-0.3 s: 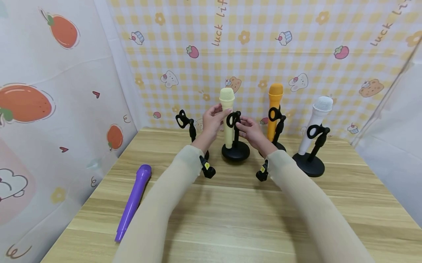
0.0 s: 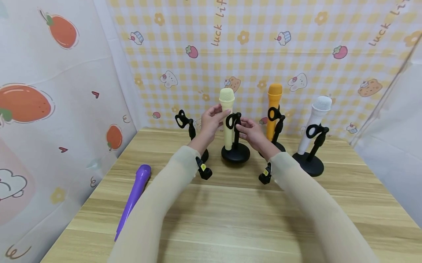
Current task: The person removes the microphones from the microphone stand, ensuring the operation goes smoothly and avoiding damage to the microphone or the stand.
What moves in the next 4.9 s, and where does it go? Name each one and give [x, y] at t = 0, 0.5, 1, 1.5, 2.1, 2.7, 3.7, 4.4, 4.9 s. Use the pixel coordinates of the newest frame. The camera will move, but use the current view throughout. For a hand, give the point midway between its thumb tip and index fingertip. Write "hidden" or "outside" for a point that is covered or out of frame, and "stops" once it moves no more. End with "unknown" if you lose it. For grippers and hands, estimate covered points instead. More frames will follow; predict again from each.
pale yellow microphone: [228, 118] [229, 121] [230, 125] [232, 129] [233, 136] [232, 141] [233, 147] stops
black microphone stand: [236, 140] [238, 144] [239, 149] [241, 154] [242, 162] [241, 169] [241, 175] stops
left hand: [225, 106] [226, 109] [228, 112] [230, 117] [232, 124] [231, 131] [231, 139] stops
right hand: [235, 121] [237, 125] [239, 130] [241, 135] [242, 143] [242, 150] [241, 158] stops

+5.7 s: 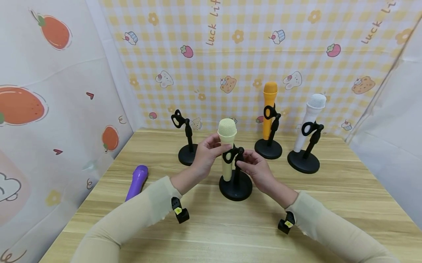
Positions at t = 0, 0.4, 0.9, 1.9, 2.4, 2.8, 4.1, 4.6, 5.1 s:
pale yellow microphone: [227, 149] [227, 149] [227, 149] [227, 148] [228, 148] [228, 148] [228, 143] [227, 141] [226, 140]
left hand: [227, 141] [227, 141] [227, 142] [227, 139] [227, 139] [227, 138] [226, 132] [225, 128] [223, 127]

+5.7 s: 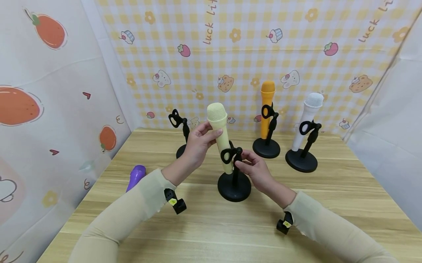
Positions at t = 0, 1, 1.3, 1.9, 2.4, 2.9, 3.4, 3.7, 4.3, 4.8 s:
pale yellow microphone: [222, 138] [220, 136] [220, 135] [217, 134] [217, 134] [215, 133] [214, 133] [205, 132] [205, 134] [204, 140]
left hand: [218, 125] [215, 122] [214, 122] [211, 121] [209, 121] [207, 120] [205, 120] [198, 116] [197, 119] [198, 122]

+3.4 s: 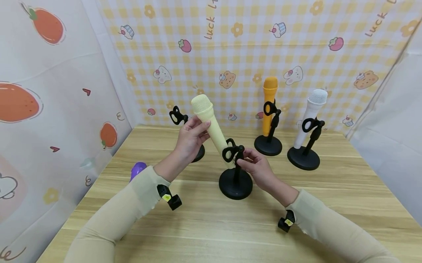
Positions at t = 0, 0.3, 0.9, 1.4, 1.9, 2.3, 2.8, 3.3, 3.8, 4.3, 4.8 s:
pale yellow microphone: [215, 131] [206, 129] [206, 132] [205, 138] [203, 142] [202, 145] [199, 151] [196, 155] [193, 161] [191, 167] [188, 174]
left hand: [206, 118] [199, 113] [198, 116] [199, 120] [198, 123] [196, 125] [194, 128] [191, 132] [190, 137] [187, 143] [186, 151]

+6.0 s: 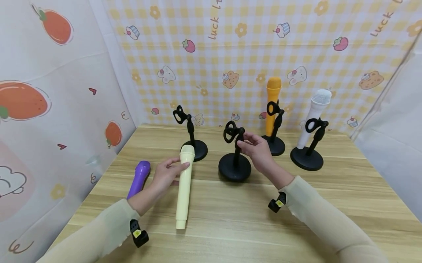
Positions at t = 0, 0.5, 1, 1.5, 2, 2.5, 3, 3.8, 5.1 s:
pale yellow microphone: [185, 186] [181, 191] [177, 195] [172, 196] [168, 197] [166, 198] stops
black microphone stand: [236, 155] [235, 147] [233, 142] [231, 135] [232, 132] [232, 129] [232, 129] [232, 131] [231, 133]
left hand: [183, 161] [180, 166] [177, 170] [172, 171] [169, 173] [167, 174] stops
right hand: [238, 139] [236, 131] [234, 124] [232, 117] [231, 113] [231, 111] [231, 111] [231, 114] [229, 116]

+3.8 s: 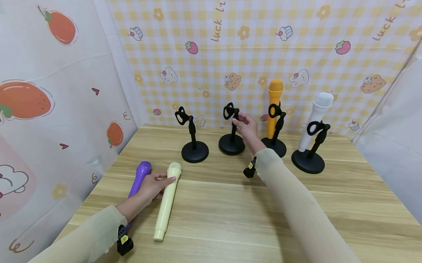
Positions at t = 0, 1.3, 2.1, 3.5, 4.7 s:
left hand: [169, 177] [168, 178] [166, 178] [161, 173] [167, 157]
right hand: [232, 116] [231, 118] [231, 118] [233, 117] [245, 121]

